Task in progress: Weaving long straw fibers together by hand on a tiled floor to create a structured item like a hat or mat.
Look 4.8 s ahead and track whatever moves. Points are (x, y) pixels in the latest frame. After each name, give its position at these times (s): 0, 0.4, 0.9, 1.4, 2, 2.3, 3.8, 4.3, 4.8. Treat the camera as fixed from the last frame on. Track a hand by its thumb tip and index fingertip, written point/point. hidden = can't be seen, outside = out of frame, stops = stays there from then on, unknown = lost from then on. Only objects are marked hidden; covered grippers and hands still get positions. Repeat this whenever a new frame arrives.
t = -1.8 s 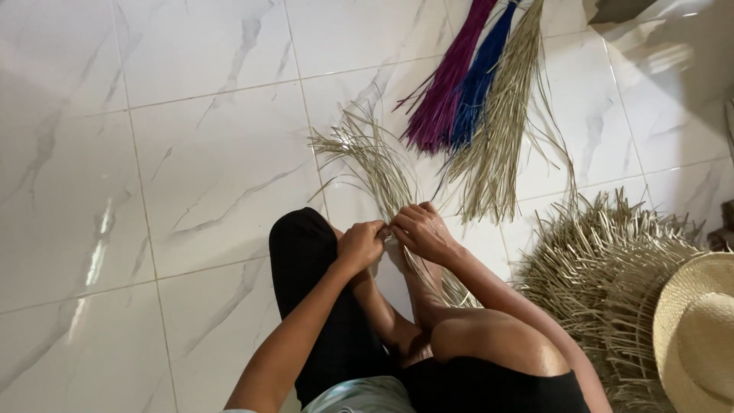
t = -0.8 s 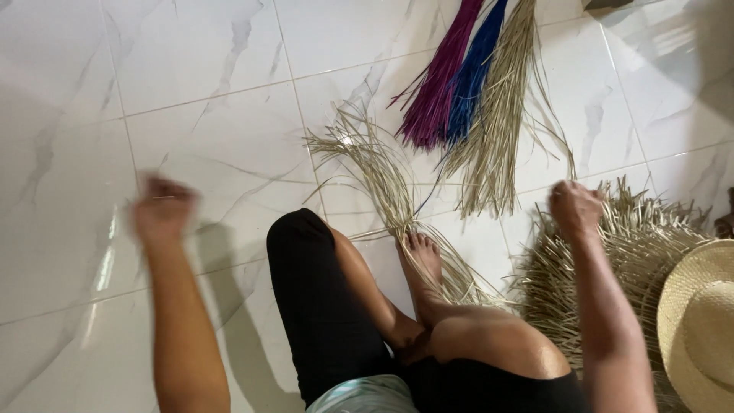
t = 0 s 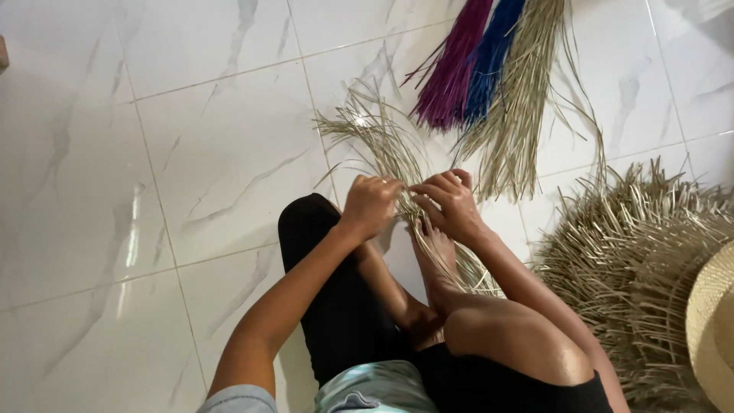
single straw strand: (407, 189) (409, 189) (410, 148) (435, 101) (428, 201) (396, 169) (417, 212) (435, 208) hidden
left hand: (394, 192)/(402, 187) (402, 195)/(401, 194) (270, 140)/(270, 137) (422, 181)/(422, 179) (378, 186)/(382, 186) (344, 173)/(343, 147) (409, 216)/(408, 213) (406, 218)/(404, 214) (411, 224)/(407, 224)
right hand: (413, 197)/(415, 192) (413, 188)/(418, 188) (524, 163)/(525, 166) (470, 157)/(466, 151) (517, 148)/(511, 160) (467, 172)/(468, 176) (427, 212)/(433, 214) (475, 209)/(470, 204) (408, 228)/(413, 226)

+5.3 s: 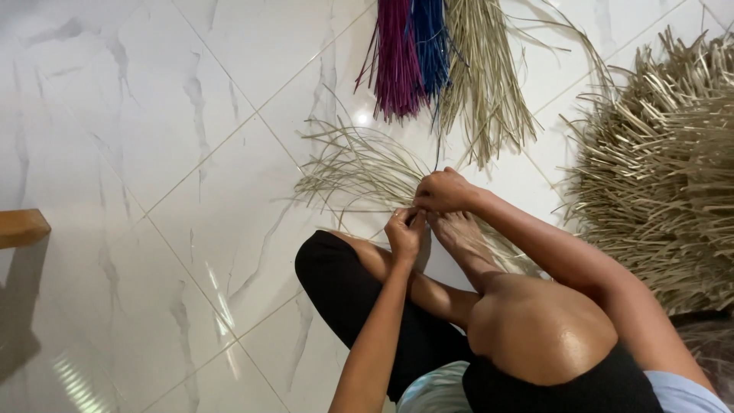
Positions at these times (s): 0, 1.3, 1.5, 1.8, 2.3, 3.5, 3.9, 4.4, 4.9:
right hand: (413, 205)/(422, 205) (439, 225)/(446, 223) (437, 224)/(442, 224) (438, 220)/(444, 219) (439, 222)/(437, 228) (427, 205)/(429, 207) (425, 204)/(428, 202) (419, 206)/(422, 202) (446, 227)/(447, 226)

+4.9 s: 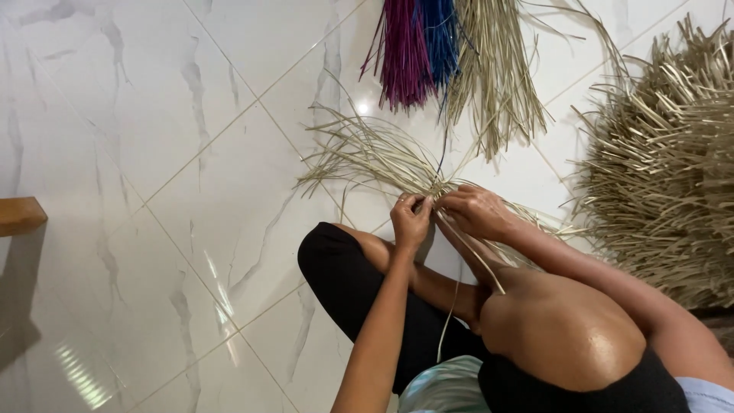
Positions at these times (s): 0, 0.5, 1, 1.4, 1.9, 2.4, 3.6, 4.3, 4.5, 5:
right hand: (448, 213)/(450, 213) (439, 208)/(443, 206) (446, 210)/(449, 207) (439, 211)/(446, 207) (433, 207)/(433, 205) (426, 190)/(432, 191) (440, 217)/(447, 213) (440, 212)/(440, 209) (430, 197)/(428, 194) (420, 190)/(424, 187)

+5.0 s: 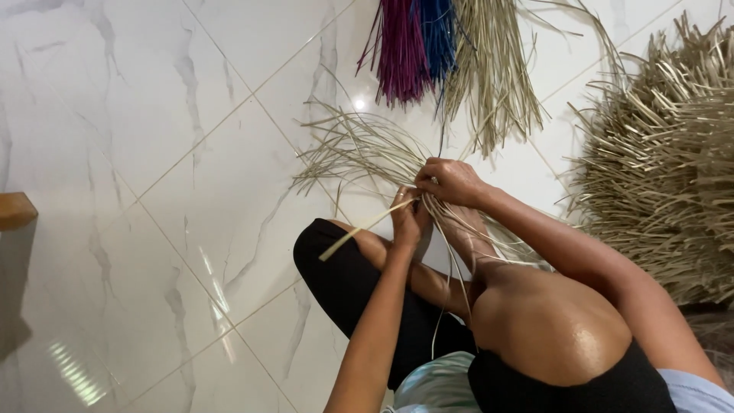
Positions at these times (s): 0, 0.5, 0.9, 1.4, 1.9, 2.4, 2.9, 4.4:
right hand: (419, 186)/(424, 183) (448, 206)/(449, 209) (439, 205)/(454, 213) (439, 200)/(435, 197) (427, 189)/(429, 185) (452, 213)/(457, 207) (442, 210)/(446, 208) (446, 205)/(448, 204)

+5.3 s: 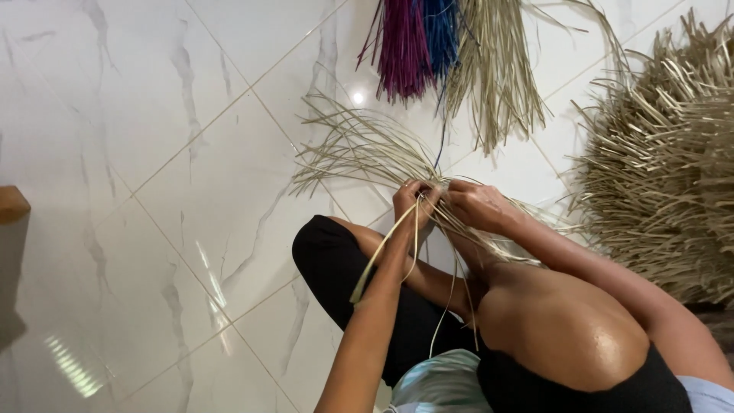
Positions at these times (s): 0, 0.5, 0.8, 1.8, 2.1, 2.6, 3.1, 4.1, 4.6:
partly woven straw piece: (437, 187) (428, 181) (423, 186) (417, 187) (416, 197) stops
single straw strand: hidden hidden hidden hidden (473, 105) (441, 156) (397, 194) (387, 151) outside
left hand: (441, 189)/(433, 189) (420, 155)/(417, 165) (333, 131)/(346, 139) (415, 187)/(411, 191) (389, 186)/(382, 185) (430, 161)/(433, 158) (395, 190)/(403, 194) (259, 230)/(258, 224) (211, 195)/(207, 201)
right hand: (456, 208)/(458, 205) (443, 230)/(438, 217) (529, 256)/(526, 245) (473, 165)/(477, 163) (474, 102)/(479, 104) (447, 136)/(446, 135) (399, 200)/(396, 197) (546, 68)/(549, 63) (550, 41)/(542, 23)

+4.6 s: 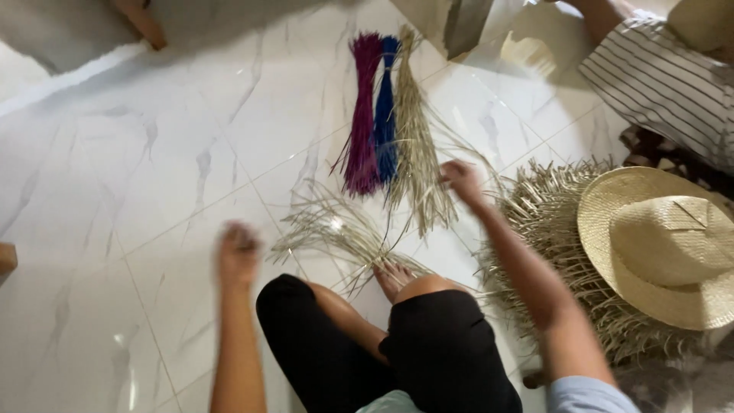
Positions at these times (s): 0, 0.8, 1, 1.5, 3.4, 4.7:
single straw strand: (384, 143) (351, 225) (352, 225) (333, 220) (362, 241) (373, 261)
left hand: (233, 225)/(230, 227) (349, 222)/(349, 229) (325, 242)/(324, 247) (290, 243)/(292, 247) (431, 303)/(430, 297) (376, 267)/(375, 266)
right hand: (444, 173)/(440, 165) (351, 214)/(350, 215) (390, 196)/(388, 204) (382, 220)/(381, 222) (393, 215)/(387, 208) (375, 259)/(378, 255)

